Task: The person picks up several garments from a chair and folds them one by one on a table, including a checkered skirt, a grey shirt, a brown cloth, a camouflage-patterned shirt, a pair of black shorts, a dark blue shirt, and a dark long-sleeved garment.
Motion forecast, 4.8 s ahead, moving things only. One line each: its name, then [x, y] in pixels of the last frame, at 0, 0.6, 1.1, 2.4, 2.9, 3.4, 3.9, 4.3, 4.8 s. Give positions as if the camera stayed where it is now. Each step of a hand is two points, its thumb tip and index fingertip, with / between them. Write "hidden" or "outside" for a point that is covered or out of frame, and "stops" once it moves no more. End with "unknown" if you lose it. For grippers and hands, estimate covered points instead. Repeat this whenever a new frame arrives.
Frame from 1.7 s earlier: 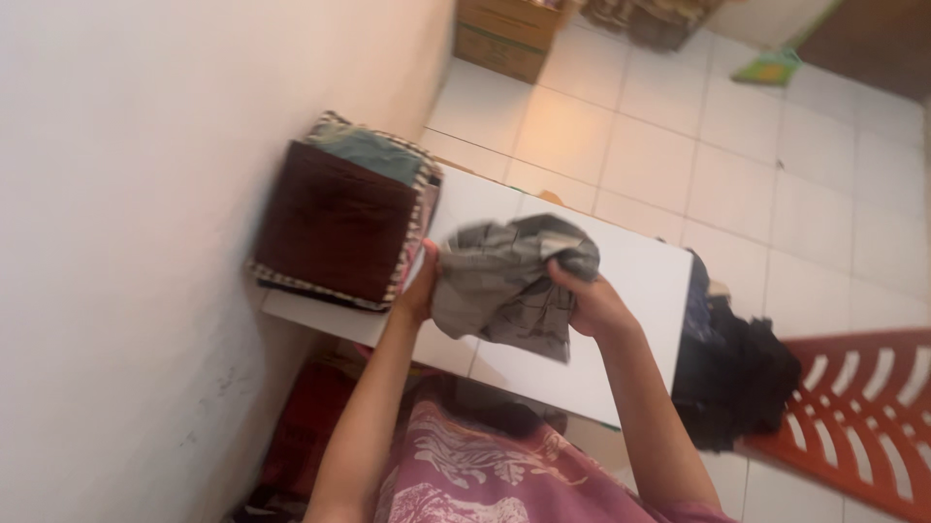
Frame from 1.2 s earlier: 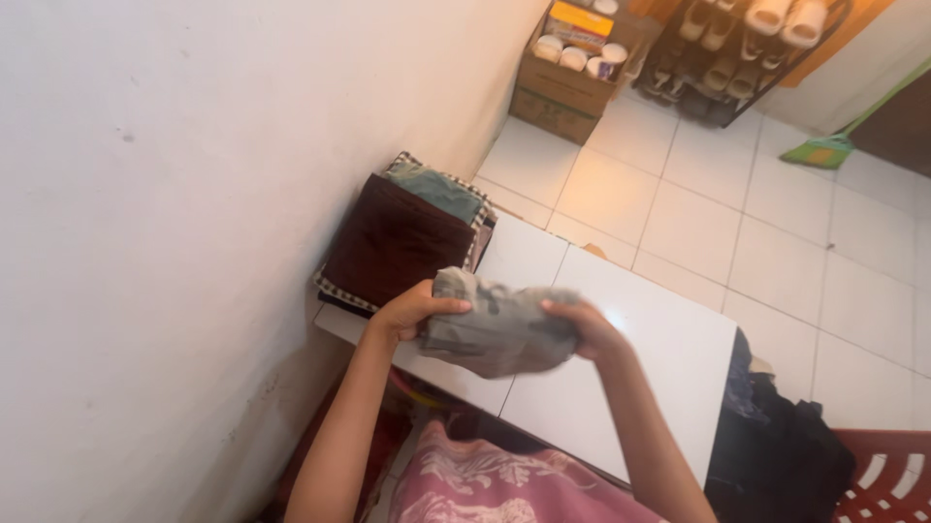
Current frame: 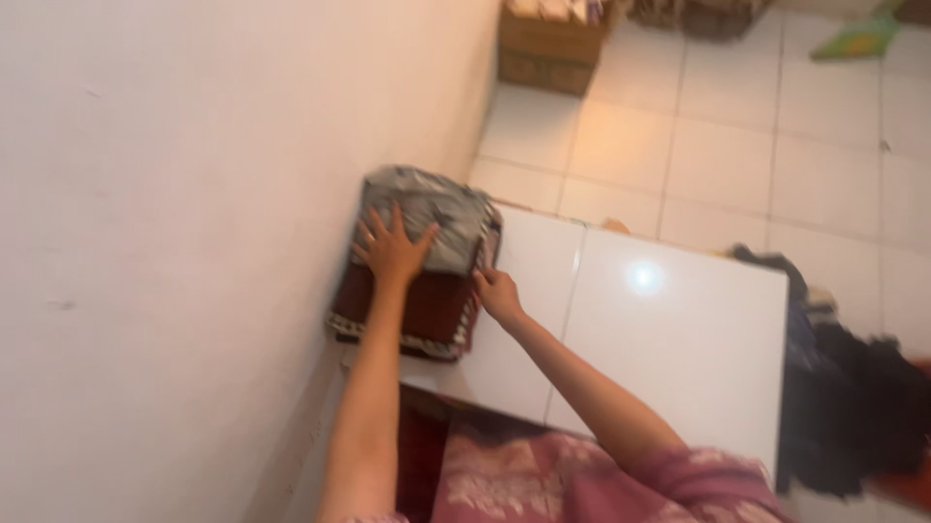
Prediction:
grey camouflage garment: [425, 218] [483, 216] stops
black track pants: [851, 410] [851, 410] [851, 410] [849, 399] outside outside outside [758, 262] [675, 310]
left hand: [438, 226]/[393, 202] [473, 245]/[444, 210] [733, 391]/[739, 341] [779, 434]/[738, 344] [744, 418]/[723, 333] outside outside [594, 157]/[611, 157] [557, 296]/[528, 288]
right hand: [475, 271]/[477, 287] [595, 345]/[589, 351] [766, 427]/[753, 427] [849, 345]/[866, 359] outside outside outside outside [666, 399]/[694, 365]

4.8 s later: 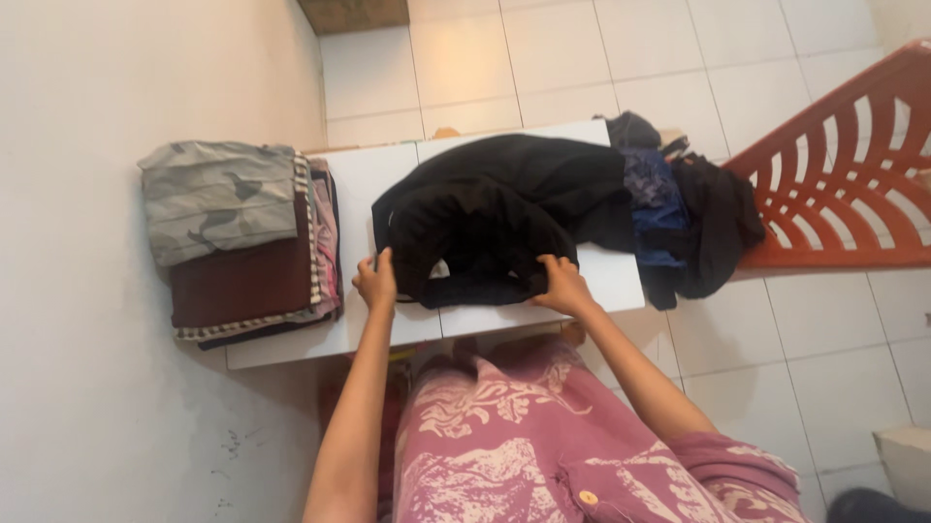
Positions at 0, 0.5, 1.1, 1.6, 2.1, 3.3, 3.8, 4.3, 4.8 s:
black track pants: [495, 218] [496, 224] [493, 235] [496, 224] [504, 207] [499, 218] [486, 256] [484, 284] [488, 245]
left hand: [394, 249]/[370, 252] [404, 263]/[403, 249] [434, 246]/[410, 219] [376, 219]/[368, 213] [414, 244]/[391, 231] [447, 239]/[415, 244] [400, 266]/[366, 259] [422, 245]/[399, 225] [363, 218]/[338, 211]
right hand: [528, 303]/[545, 262] [543, 293]/[550, 277] [525, 259]/[541, 233] [583, 221]/[588, 201] [560, 223]/[552, 213] [560, 211]/[571, 208] [571, 257]/[580, 254] [522, 204]/[530, 183] [599, 186]/[589, 168]

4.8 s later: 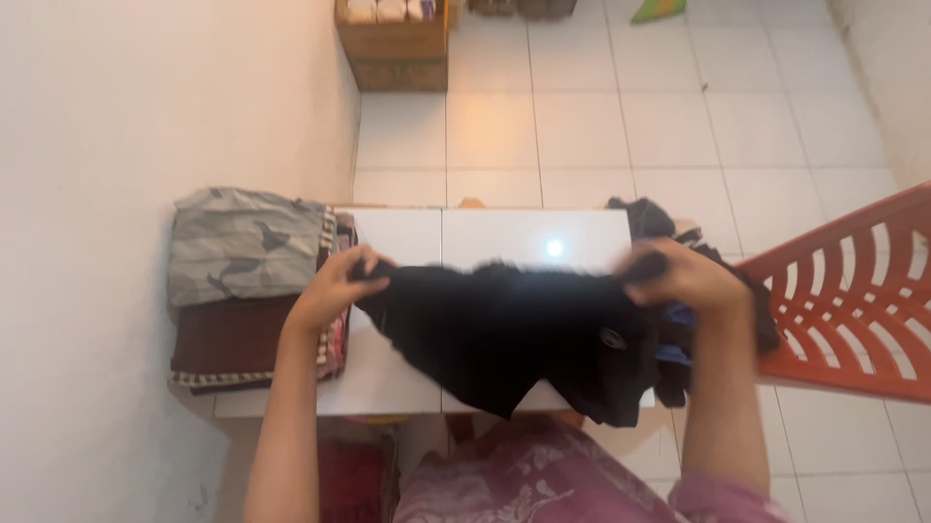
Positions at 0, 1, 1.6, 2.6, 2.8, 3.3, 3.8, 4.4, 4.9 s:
black track pants: [509, 334] [550, 281] [569, 323] [463, 147] [416, 162] [376, 225] [401, 295] [398, 283] [402, 289]
left hand: [388, 284]/[365, 275] [458, 236]/[440, 229] [498, 259]/[506, 265] [168, 150]/[207, 137] [95, 170]/[138, 147] [52, 208]/[96, 181] [26, 259]/[46, 234] [280, 223]/[238, 221] [289, 235]/[243, 227]
right hand: [622, 281]/[613, 261] [628, 219]/[645, 214] [507, 311]/[521, 274] [824, 166]/[833, 156] [740, 209]/[732, 190] [564, 316]/[571, 287] [692, 258]/[690, 256] [624, 292]/[638, 286] [658, 254]/[658, 271]

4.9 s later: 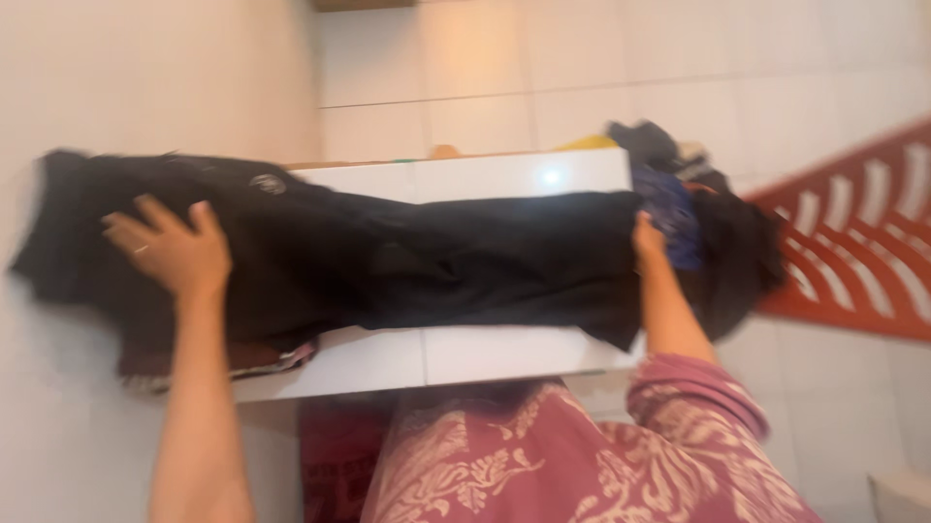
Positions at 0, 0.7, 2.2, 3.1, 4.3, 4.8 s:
black track pants: [349, 259] [351, 250] [347, 262] [344, 259] [357, 263] [384, 273]
left hand: [202, 205]/[142, 198] [231, 207]/[236, 191] [210, 190]/[162, 169] [229, 181]/[182, 158] [131, 193]/[46, 196] [130, 220]/[84, 233]
right hand: [641, 203]/[640, 220] [675, 197]/[680, 201] [578, 276]/[589, 277] [601, 295]/[616, 296] [606, 305]/[632, 303] [688, 275]/[687, 259]

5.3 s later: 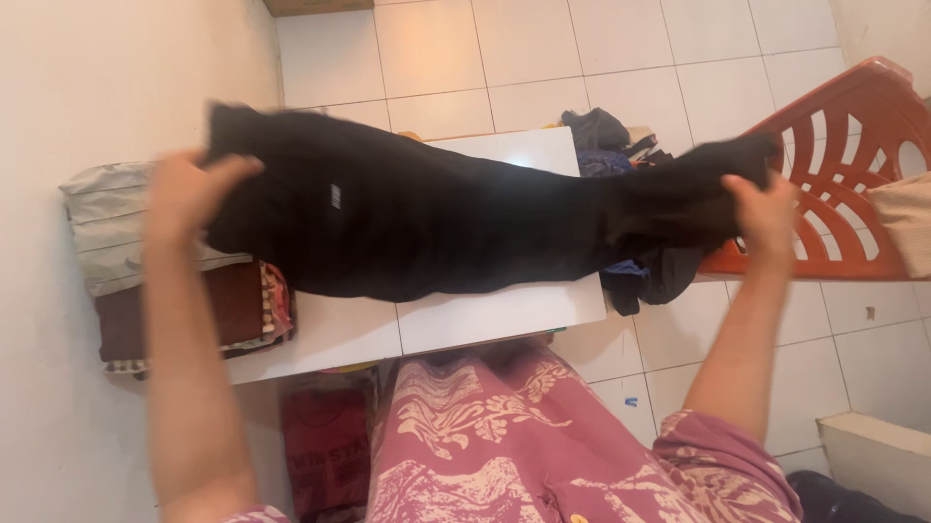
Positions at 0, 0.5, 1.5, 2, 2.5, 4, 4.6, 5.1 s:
black track pants: [458, 218] [418, 227] [496, 240] [511, 221] [488, 239] [489, 236] [493, 235] [229, 198]
left hand: [254, 166]/[235, 172] [299, 186]/[249, 183] [482, 222]/[455, 190] [499, 209]/[474, 190] [553, 172]/[534, 137] [509, 139]/[487, 112] [461, 226]/[444, 238] [105, 221]/[30, 208]
right hand: [717, 181]/[724, 172] [455, 235]/[463, 212] [580, 210]/[597, 199] [579, 276]/[586, 281] [555, 281]/[564, 273] [591, 220]/[590, 218] [510, 203]/[499, 215] [236, 198]/[259, 199]

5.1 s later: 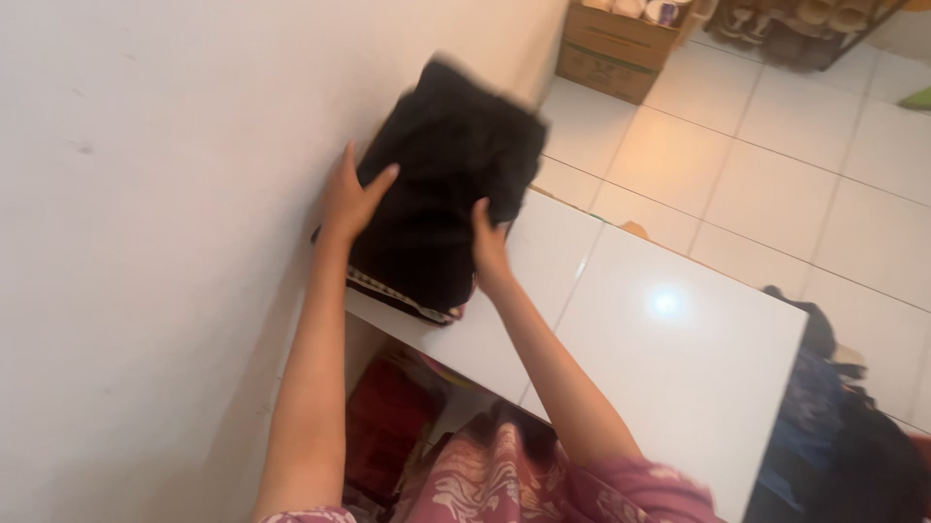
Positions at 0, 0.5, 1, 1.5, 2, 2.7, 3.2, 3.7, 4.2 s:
black track pants: [432, 189] [404, 216] [363, 192] stops
black shorts: [873, 465] [873, 465] [873, 465] [873, 465] [854, 458] [903, 456] outside [868, 433] [698, 335]
left hand: [404, 175]/[363, 143] [430, 193]/[404, 161] [501, 207]/[458, 163] [757, 435]/[755, 385] [797, 466]/[797, 421] [884, 498]/[880, 429] outside [897, 400]/[897, 368] [717, 319]/[715, 284]
right hand: [487, 203]/[486, 208] [429, 227]/[441, 230] [553, 323]/[548, 330] [755, 453]/[743, 452] [772, 499]/[771, 491] [899, 494]/[881, 480] outside outside [809, 333]/[823, 310]

